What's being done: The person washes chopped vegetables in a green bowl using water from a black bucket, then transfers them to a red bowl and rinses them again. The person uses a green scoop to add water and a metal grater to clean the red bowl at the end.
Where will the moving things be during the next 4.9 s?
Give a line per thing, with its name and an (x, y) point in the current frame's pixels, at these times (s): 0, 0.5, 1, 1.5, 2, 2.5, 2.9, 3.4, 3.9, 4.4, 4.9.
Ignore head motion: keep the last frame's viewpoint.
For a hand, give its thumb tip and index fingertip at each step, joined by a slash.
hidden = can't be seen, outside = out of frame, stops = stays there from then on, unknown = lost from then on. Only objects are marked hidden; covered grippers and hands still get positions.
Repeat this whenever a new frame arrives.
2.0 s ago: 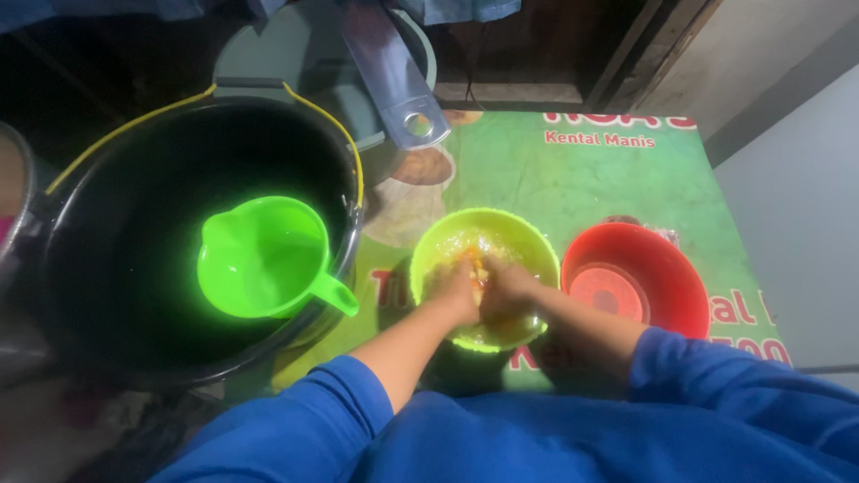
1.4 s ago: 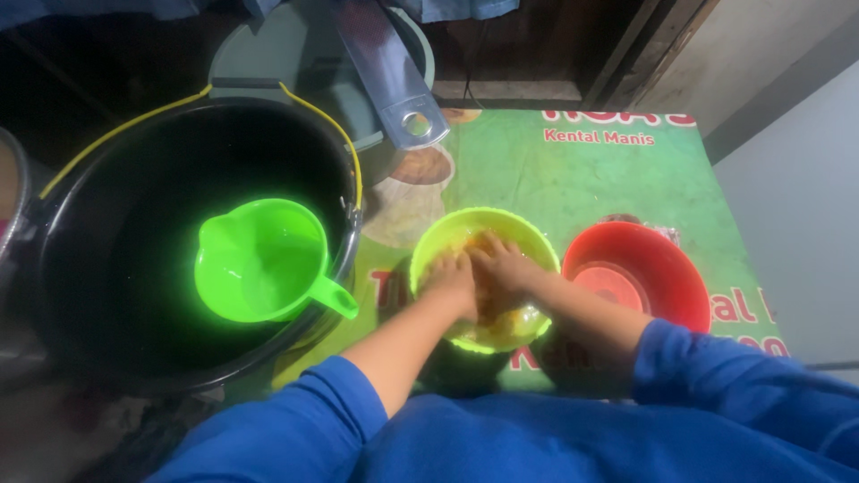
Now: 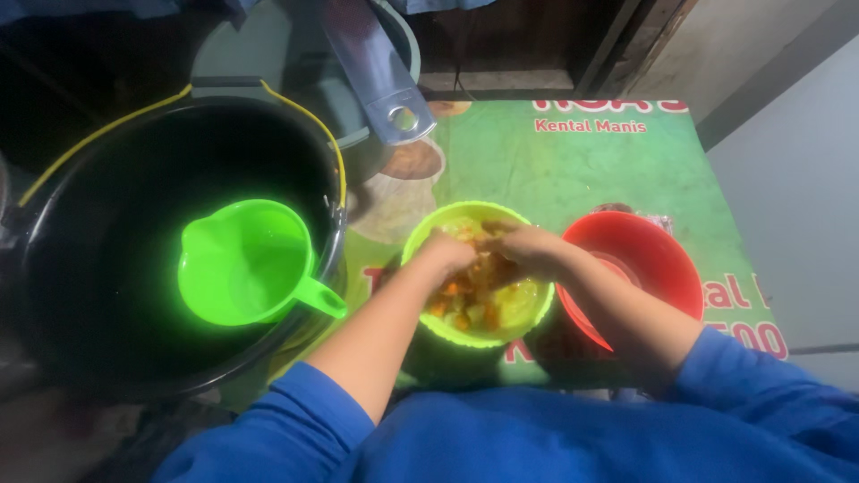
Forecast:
chopped carrot and potato pieces: (478, 278) (473, 267) (476, 277) (471, 285) (465, 267) (473, 274) (469, 263) (478, 252) (485, 246) (508, 247) (630, 283)
left hand: (482, 266)/(468, 255) (471, 305)/(462, 245) (471, 286)/(452, 236) (474, 290)/(481, 274) (470, 310)/(455, 252) (473, 270)/(456, 250) (473, 309)/(458, 242) (470, 282)/(471, 238) (476, 276)/(478, 234) (501, 273)/(498, 242) (627, 302)/(614, 269)
right hand: (481, 244)/(483, 234) (476, 304)/(480, 261) (476, 303)/(459, 230) (482, 277)/(473, 267) (475, 300)/(466, 249) (481, 273)/(478, 239) (482, 318)/(476, 241) (485, 280)/(476, 238) (493, 279)/(481, 229) (516, 280)/(504, 232) (650, 315)/(630, 269)

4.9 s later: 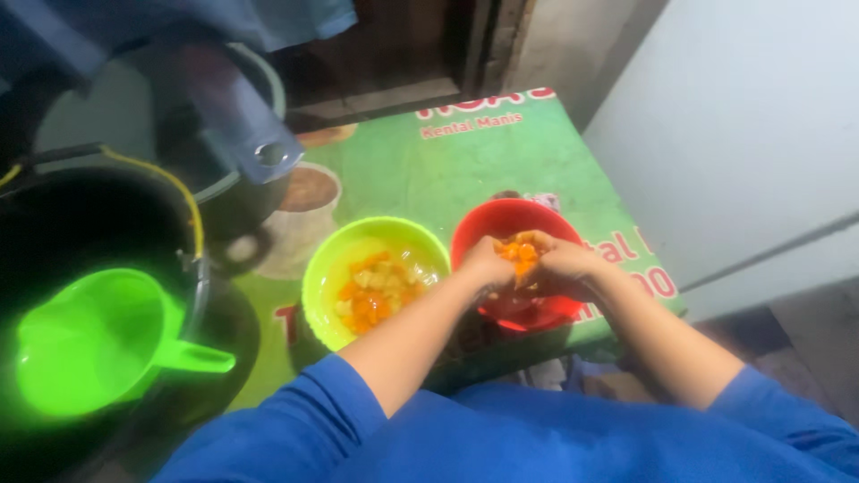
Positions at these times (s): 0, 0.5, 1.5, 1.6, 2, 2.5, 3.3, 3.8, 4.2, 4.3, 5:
chopped carrot and potato pieces: (519, 256) (497, 272) (512, 262) (512, 262) (512, 262) (512, 262) (512, 262) (512, 262) (512, 262) (512, 262) (500, 260)
left hand: (513, 275)/(500, 247) (487, 245)/(473, 234) (391, 328)/(355, 266) (386, 333)/(359, 264) (377, 312)/(358, 272) (379, 326)/(360, 280) (382, 320)/(354, 266) (378, 306)/(368, 269) (369, 308)/(363, 269) (370, 311)/(363, 272) (475, 264)/(467, 230)
right hand: (527, 281)/(508, 243) (496, 304)/(491, 272) (406, 319)/(384, 257) (398, 333)/(376, 264) (375, 309)/(380, 279) (393, 330)/(372, 279) (384, 323)/(363, 268) (379, 299)/(364, 263) (378, 299)/(364, 260) (379, 301)/(362, 263) (488, 265)/(473, 221)

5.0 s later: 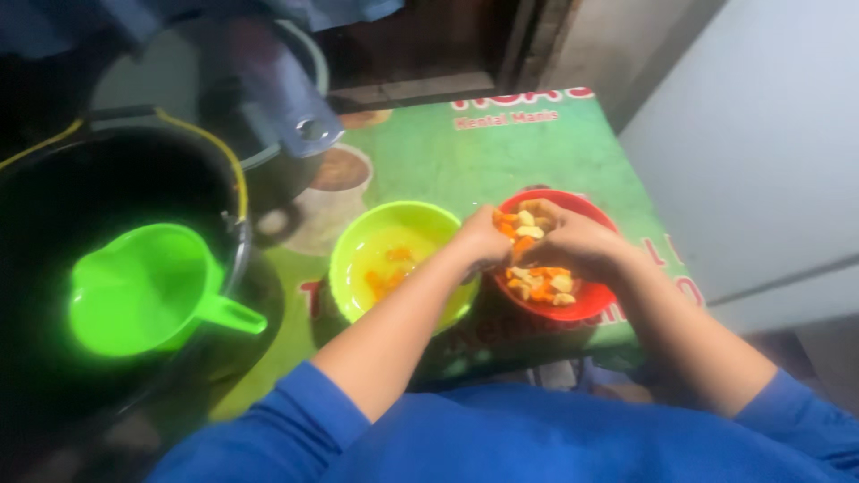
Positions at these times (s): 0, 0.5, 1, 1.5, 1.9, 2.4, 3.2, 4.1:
chopped carrot and potato pieces: (533, 258) (565, 268) (534, 259) stops
left hand: (511, 257)/(505, 223) (555, 257)/(556, 231) (435, 273)/(415, 246) (404, 314)/(387, 260) (404, 280)/(391, 259) (409, 313)/(401, 276) (408, 270)/(405, 241) (473, 245)/(461, 232)
right hand: (526, 259)/(514, 214) (592, 268)/(576, 235) (452, 268)/(448, 236) (415, 316)/(399, 265) (414, 286)/(413, 257) (415, 301)/(405, 269) (421, 272)/(410, 241) (474, 258)/(457, 231)

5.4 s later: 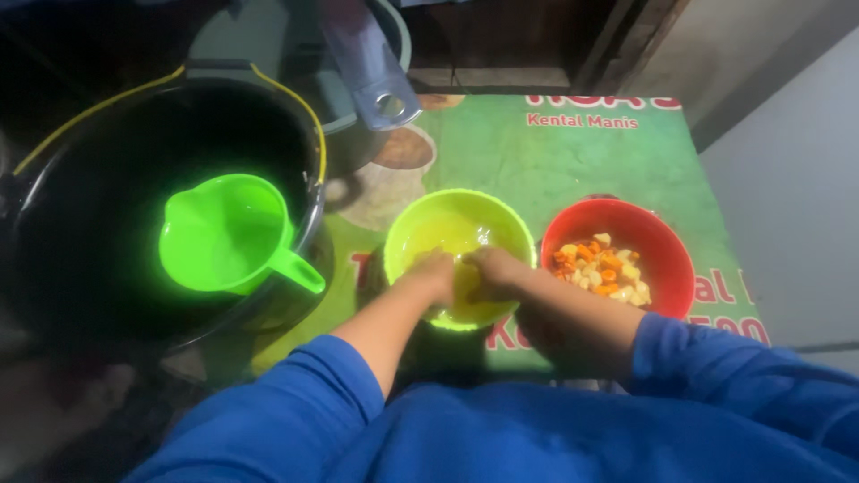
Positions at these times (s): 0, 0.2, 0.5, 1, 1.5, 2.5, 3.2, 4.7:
left hand: (444, 302)/(446, 270) (445, 297)/(444, 274) (451, 279)/(447, 269) (452, 274)/(450, 271) (452, 251)/(457, 246) (416, 231)/(419, 226) (429, 258)/(429, 241) (501, 258)/(508, 242)
right hand: (473, 301)/(466, 263) (460, 303)/(465, 282) (451, 294)/(453, 281) (446, 292)/(440, 272) (458, 263)/(449, 253) (470, 242)/(466, 240) (466, 252)/(462, 254) (600, 259)/(578, 239)

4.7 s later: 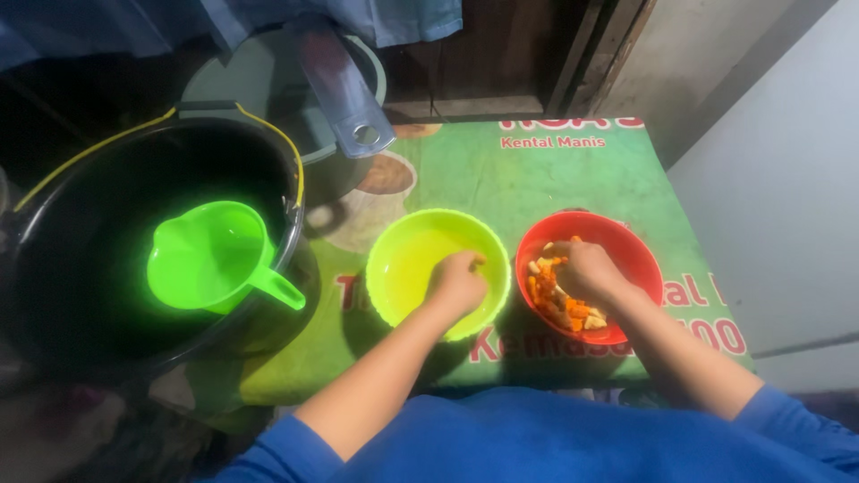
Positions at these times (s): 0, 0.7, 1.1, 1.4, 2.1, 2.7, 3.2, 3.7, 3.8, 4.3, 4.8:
lime green plastic bowl: (438, 274) (435, 276) (436, 224) (416, 121) (330, 14) outside outside outside outside outside outside
left hand: (473, 272)/(480, 258) (387, 303)/(381, 280) (375, 256)/(366, 231) (348, 169)/(342, 143) (237, 35)/(249, 37) (228, 12)/(250, 32) (221, 16)/(241, 32) (222, 20)/(236, 36) (224, 18)/(241, 34) (233, 23)/(249, 31) outside/(217, 2)
right hand: (566, 269)/(545, 252) (472, 307)/(470, 318) (491, 262)/(487, 273) (469, 160)/(474, 162) (379, 33)/(381, 50) (349, 13)/(349, 3) (325, 9)/outside (316, 18)/outside (319, 19)/outside (314, 13)/outside outside

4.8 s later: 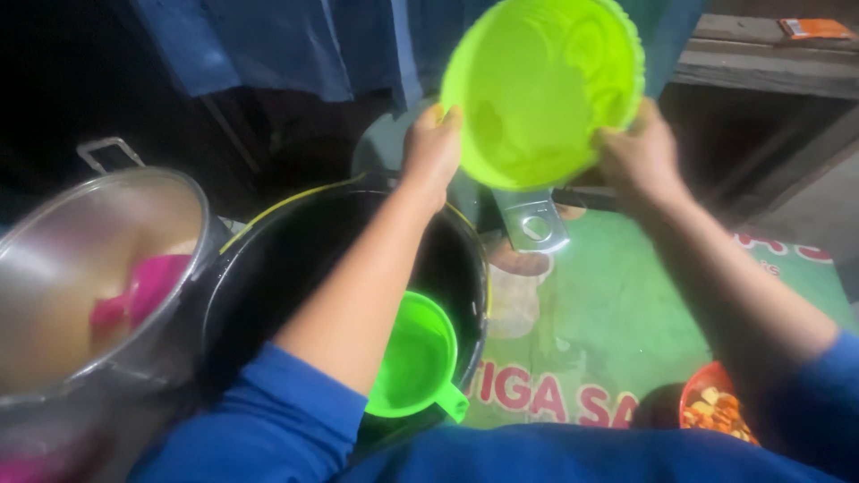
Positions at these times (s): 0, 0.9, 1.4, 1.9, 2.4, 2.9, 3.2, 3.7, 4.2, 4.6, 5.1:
lime green plastic bowl: (541, 91) (581, 386) (556, 395) (551, 403) stops
red plastic bowl: (718, 407) (718, 407) (758, 439) (769, 453) stops
green water scoop: (408, 354) (408, 354) (408, 354) (408, 354) (409, 361) (428, 342) (418, 315) (384, 278) (378, 309) (393, 282) (596, 284)
chopped carrot and potato pieces: (717, 415) (717, 415) (774, 454) (734, 480) stops
left hand: (456, 109)/(448, 107) (524, 403)/(517, 375) (492, 422)/(489, 399) (546, 429)/(543, 407) (324, 377)/(316, 353) (306, 345)/(297, 326) (300, 344)/(291, 324) (299, 340)/(294, 318) (294, 323)/(283, 311) (274, 288)/(277, 284) (512, 255)/(501, 251)
right hand: (593, 122)/(608, 83) (666, 398)/(665, 386) (711, 462)/(697, 444) (641, 382)/(634, 360) (460, 429)/(451, 377) (438, 307)/(438, 296) (416, 282)/(416, 263) (386, 281)/(389, 272) (428, 303)/(413, 283) (454, 262)/(441, 249) (717, 281)/(712, 267)

